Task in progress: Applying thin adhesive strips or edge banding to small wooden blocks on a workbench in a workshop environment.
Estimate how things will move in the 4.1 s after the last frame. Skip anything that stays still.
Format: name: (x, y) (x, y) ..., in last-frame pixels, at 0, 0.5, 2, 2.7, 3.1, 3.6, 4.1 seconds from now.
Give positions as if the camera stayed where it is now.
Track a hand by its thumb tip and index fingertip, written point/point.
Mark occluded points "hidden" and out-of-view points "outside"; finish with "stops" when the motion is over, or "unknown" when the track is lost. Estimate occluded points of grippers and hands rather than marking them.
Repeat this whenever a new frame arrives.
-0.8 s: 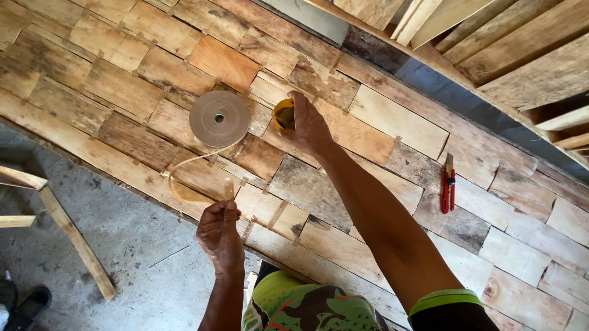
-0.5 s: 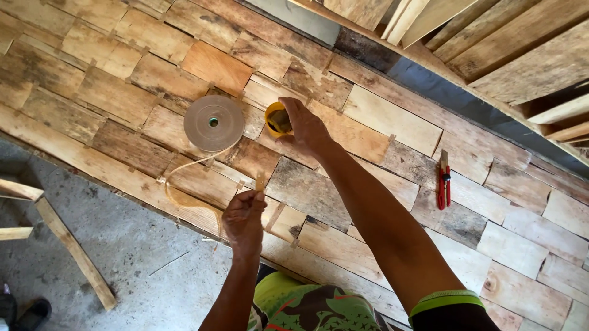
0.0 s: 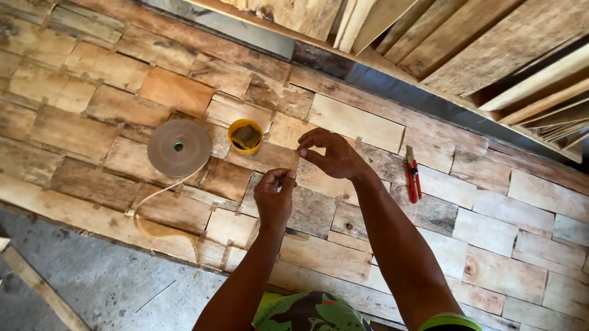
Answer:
short brown tape strip: (296, 161) (314, 141) (315, 104) (316, 104) (317, 106) (315, 107) (309, 114)
left hand: (293, 172)/(292, 173) (314, 141)/(311, 150) (314, 105)/(312, 114) (315, 104)/(307, 117) (316, 103)/(304, 117) (313, 108)/(309, 121) (308, 108)/(307, 112)
right hand: (300, 151)/(301, 150) (321, 135)/(324, 135) (318, 98)/(320, 97) (319, 95)/(329, 93) (323, 95)/(328, 92) (317, 104)/(326, 92) (380, 143)/(389, 136)

